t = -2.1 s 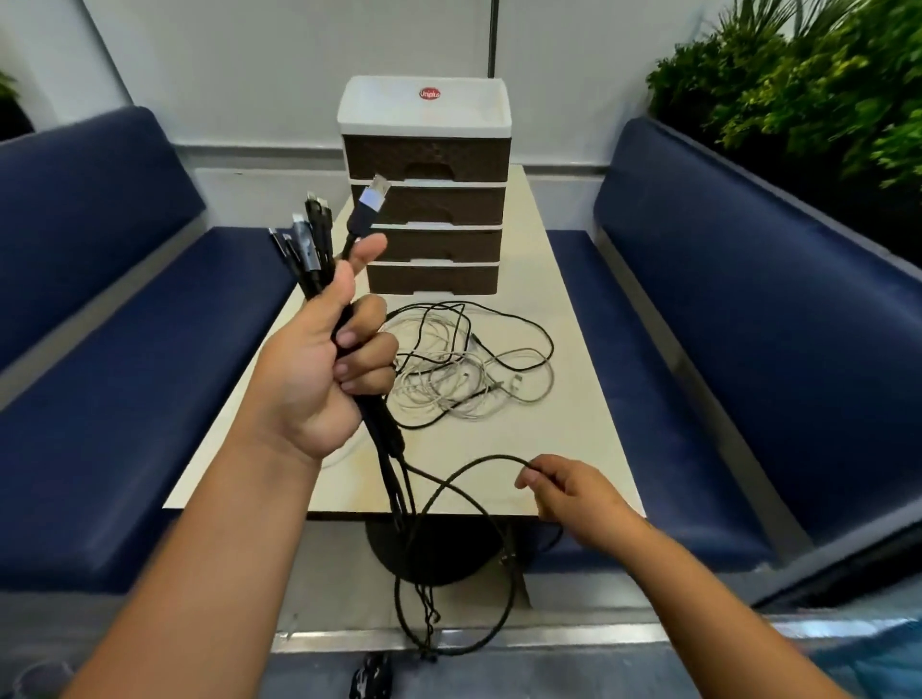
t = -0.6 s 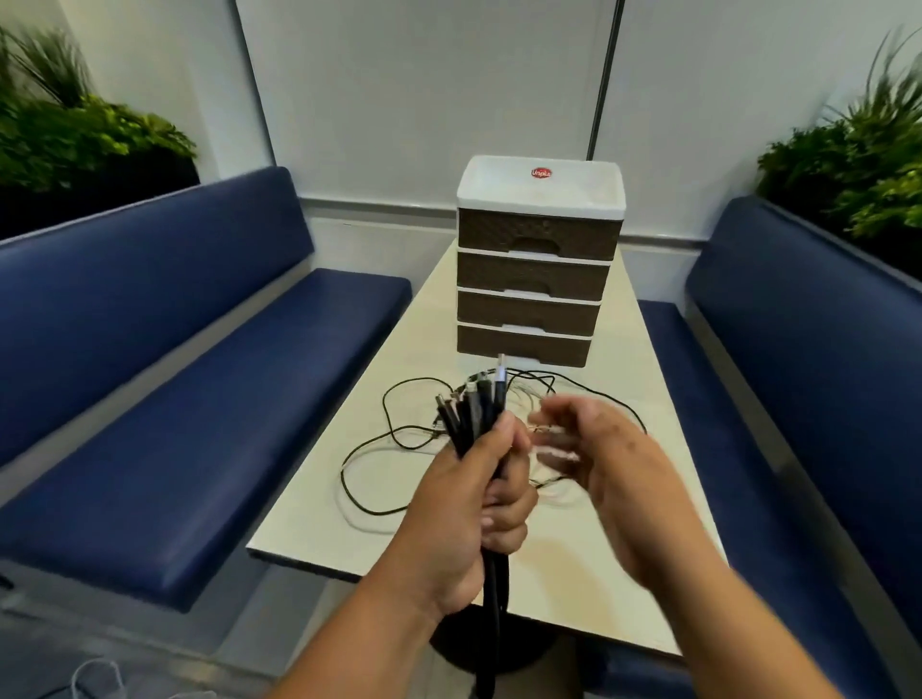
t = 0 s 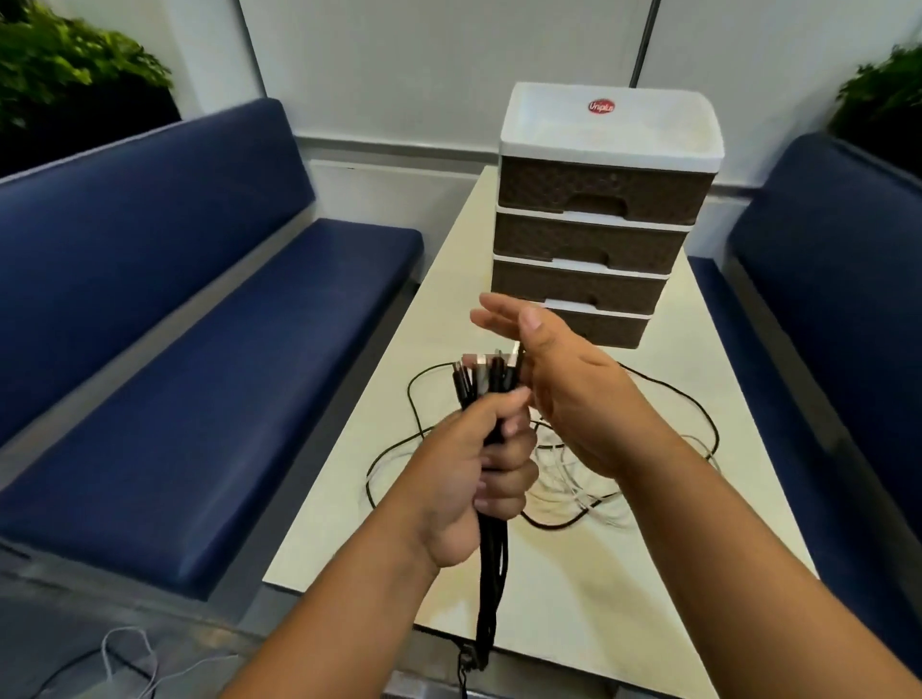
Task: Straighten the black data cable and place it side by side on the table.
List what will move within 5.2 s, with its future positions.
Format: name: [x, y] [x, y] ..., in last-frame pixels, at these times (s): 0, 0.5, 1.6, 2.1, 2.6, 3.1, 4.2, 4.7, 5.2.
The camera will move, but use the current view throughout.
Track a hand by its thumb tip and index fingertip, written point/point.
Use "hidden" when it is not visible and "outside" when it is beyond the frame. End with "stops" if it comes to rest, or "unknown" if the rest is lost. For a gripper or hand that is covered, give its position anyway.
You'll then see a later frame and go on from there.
bundle of black cables: [493, 548] [399, 464] [426, 426] [381, 356] [373, 356] [446, 385] [436, 428] [469, 532] outside
black data cable: [370, 473] [391, 532] [479, 421] [452, 429] [536, 278] [519, 181] [382, 151] [664, 177] outside
left hand: [529, 392]/[505, 433] [410, 323]/[443, 318] [475, 284]/[491, 333] [375, 170]/[371, 205] [370, 177]/[368, 215] [525, 257]/[512, 267] [488, 264]/[476, 290] [517, 298]/[560, 318] [550, 414]/[633, 448]
right hand: [521, 308]/[478, 307] [460, 549]/[454, 535] [473, 263]/[462, 254] [452, 448]/[450, 455] [550, 282]/[550, 298] [496, 159]/[497, 142] [514, 434]/[479, 451] [739, 514]/[698, 516] outside

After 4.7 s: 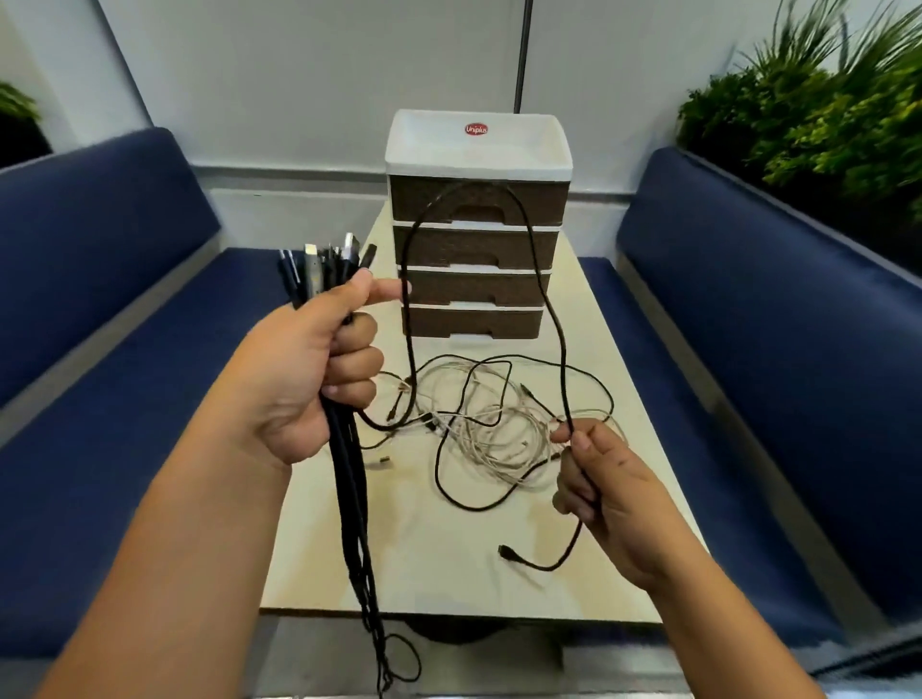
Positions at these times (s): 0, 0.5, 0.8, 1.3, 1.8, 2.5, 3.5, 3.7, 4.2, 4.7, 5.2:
bundle of black cables: [347, 461] [377, 566] [425, 593] [509, 536] [391, 486] [362, 502] [412, 526] [438, 514] [476, 505] [474, 505] [448, 513]
black data cable: [483, 182] [470, 637] [565, 639] hidden hidden hidden hidden hidden hidden hidden hidden
left hand: [367, 273]/[406, 288] [364, 334]/[422, 350] [416, 358]/[447, 418] [508, 296]/[455, 389] [179, 246]/[163, 330] [187, 448]/[185, 460] [434, 536]/[437, 516] [455, 487]/[434, 518] [455, 477]/[436, 493] [437, 477]/[423, 496] [425, 479]/[407, 509]
right hand: [575, 434]/[548, 442] [552, 695]/outside [562, 689]/[549, 665] [463, 615]/[506, 641] [535, 652]/[570, 680] [460, 510]/[479, 527] [450, 509]/[463, 516] [465, 523]/[478, 534] [697, 561]/[713, 574] [728, 553]/[737, 550] [781, 547]/[752, 518]

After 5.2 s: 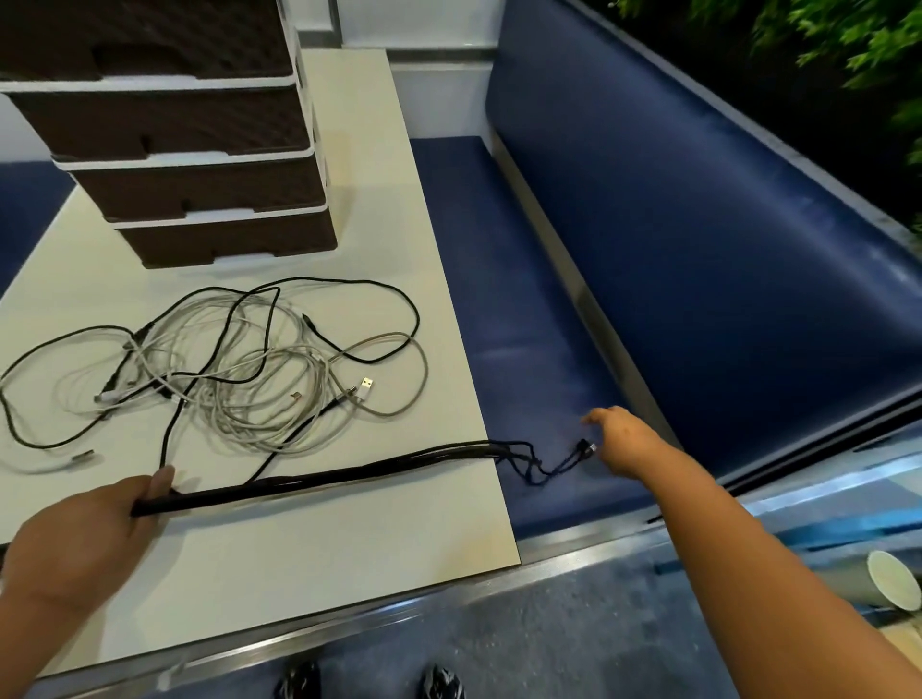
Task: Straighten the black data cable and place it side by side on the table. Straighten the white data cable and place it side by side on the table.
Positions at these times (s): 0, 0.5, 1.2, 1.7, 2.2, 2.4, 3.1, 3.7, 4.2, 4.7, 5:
bundle of black cables: [238, 493] [254, 485] [316, 509] stops
black data cable: [252, 293] [252, 293] [252, 293] [237, 302] [266, 249] [239, 257] outside outside outside [295, 266] [316, 354]
tangle of white cables: [252, 378] [252, 378] [252, 378] [252, 378] [265, 344] [244, 336] [263, 361] stops
left hand: [155, 477]/[153, 512] [153, 487]/[139, 508] [155, 508]/[137, 532] [189, 428]/[169, 445] [152, 260]/[147, 273] [129, 196]/[120, 206] unknown
right hand: [606, 447]/[585, 421] [351, 483]/[355, 427] [372, 486]/[369, 449] [374, 485]/[393, 439] [376, 483]/[393, 444] [374, 463]/[392, 443] [42, 104]/[72, 126] outside outside [455, 259]/[459, 279] [430, 406]/[425, 416]

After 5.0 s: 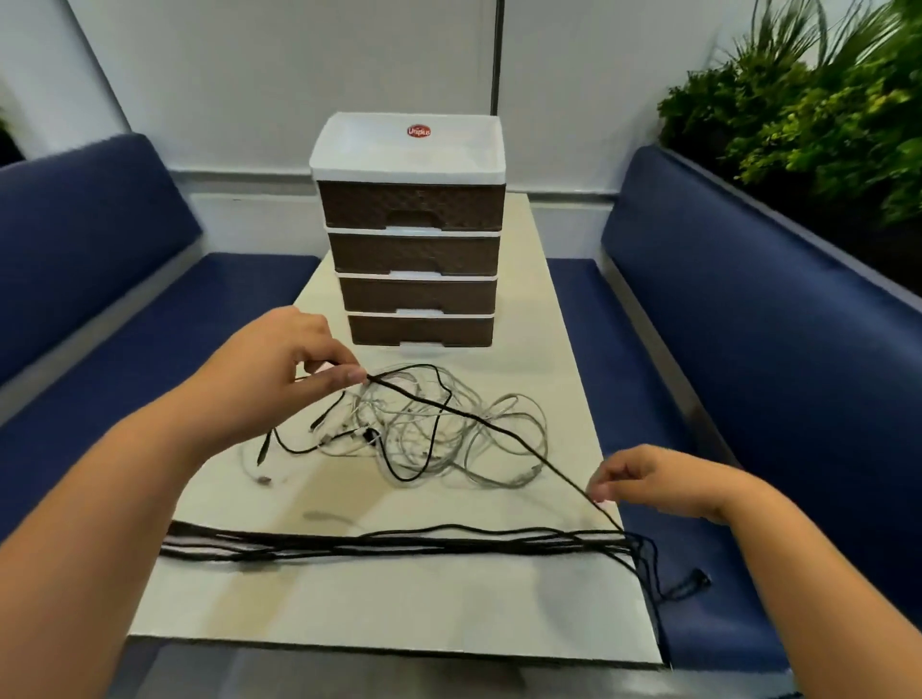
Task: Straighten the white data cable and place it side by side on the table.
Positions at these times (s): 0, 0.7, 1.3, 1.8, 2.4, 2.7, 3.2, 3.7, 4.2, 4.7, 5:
black data cable: [497, 429] [279, 467] [223, 477] [211, 499] [184, 499] [255, 504] [356, 513] [397, 513] [418, 507] [383, 501] [383, 501]
left hand: [370, 367]/[369, 377] [339, 505]/[339, 507] [117, 432]/[144, 429] [113, 515]/[112, 518] [70, 480]/[89, 468] [238, 513]/[256, 478] [232, 520]/[242, 522] [206, 522]/[214, 519] [212, 523]/[219, 519] [212, 516]/[222, 515] [202, 476]/[211, 472]
right hand: [596, 490]/[590, 498] [228, 388]/[217, 409] [180, 467]/[177, 481] [218, 501]/[217, 513] [207, 505]/[200, 515] [246, 502]/[234, 511] [403, 519]/[410, 522] [567, 528]/[562, 526] [590, 485]/[616, 520] [551, 476]/[569, 498] [464, 434]/[464, 441]

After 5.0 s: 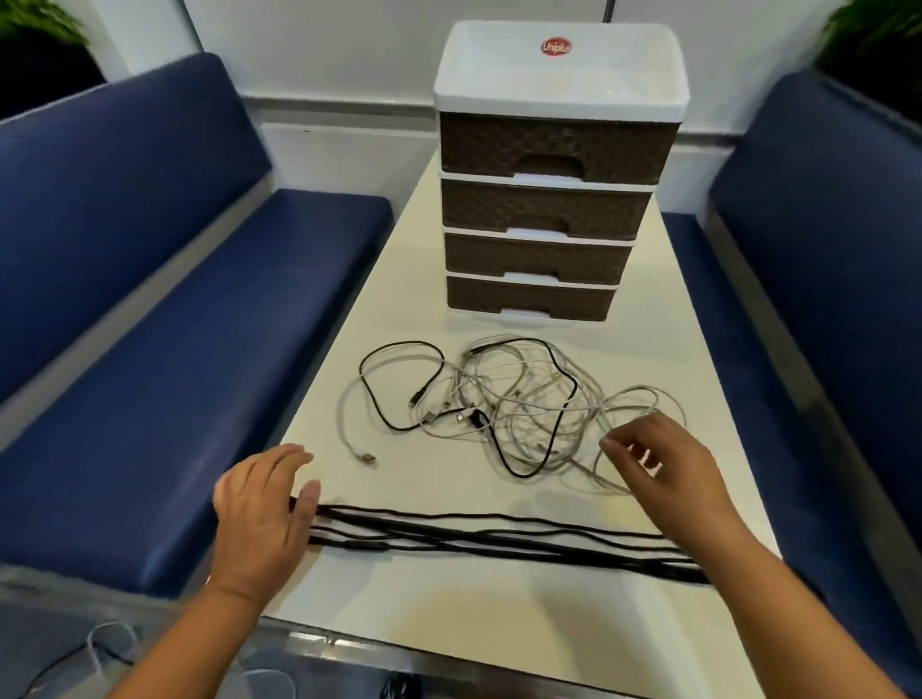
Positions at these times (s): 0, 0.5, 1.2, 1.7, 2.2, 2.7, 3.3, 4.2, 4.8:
thin black data cable: [475, 415] [481, 412] outside outside [534, 359] [435, 440] [371, 467] [465, 433] [489, 382]
left hand: [308, 473]/[310, 462] [414, 409]/[415, 399] [513, 273]/[509, 257] [534, 282]/[532, 330] [363, 281]/[377, 295] [198, 352]/[210, 354] [211, 479]/[223, 475] [295, 482]/[307, 478] [456, 390]/[443, 420]
right hand: [604, 446]/[605, 454] [514, 411]/[524, 419] outside outside [598, 285]/[609, 304] [347, 378]/[341, 408] [304, 470]/[306, 485] [492, 422]/[516, 437] [578, 398]/[587, 395]

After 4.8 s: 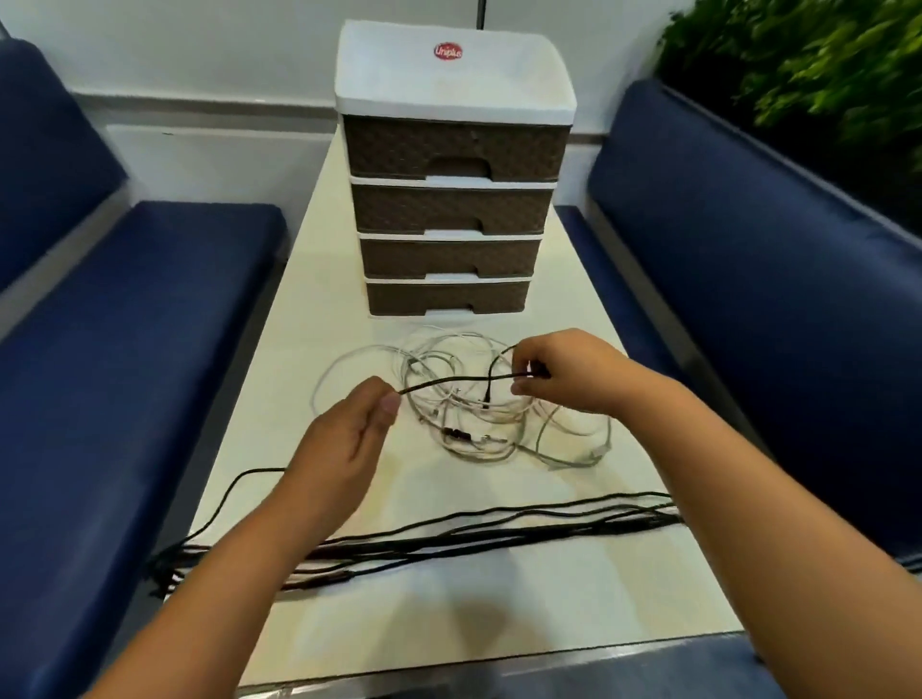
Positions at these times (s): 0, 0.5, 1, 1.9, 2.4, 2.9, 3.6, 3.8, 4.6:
bundle of black cables: [439, 540] [439, 540] [439, 540] [457, 538] [439, 531] [454, 546] [431, 650] [413, 657] [522, 516]
thin black data cable: [425, 383] [491, 375] [515, 470] [494, 517] hidden hidden hidden hidden hidden
left hand: [397, 397]/[388, 429] [430, 422]/[414, 449] [454, 492]/[454, 506] [464, 561]/[453, 498] [332, 603]/[347, 571] [381, 567]/[406, 572] [174, 555]/[200, 569] [176, 541]/[191, 564] outside
right hand: [510, 385]/[518, 381] [695, 253]/[681, 262] [723, 402]/[737, 432] [591, 536]/[570, 488] [439, 548]/[424, 537] [421, 588]/[430, 562] outside outside outside

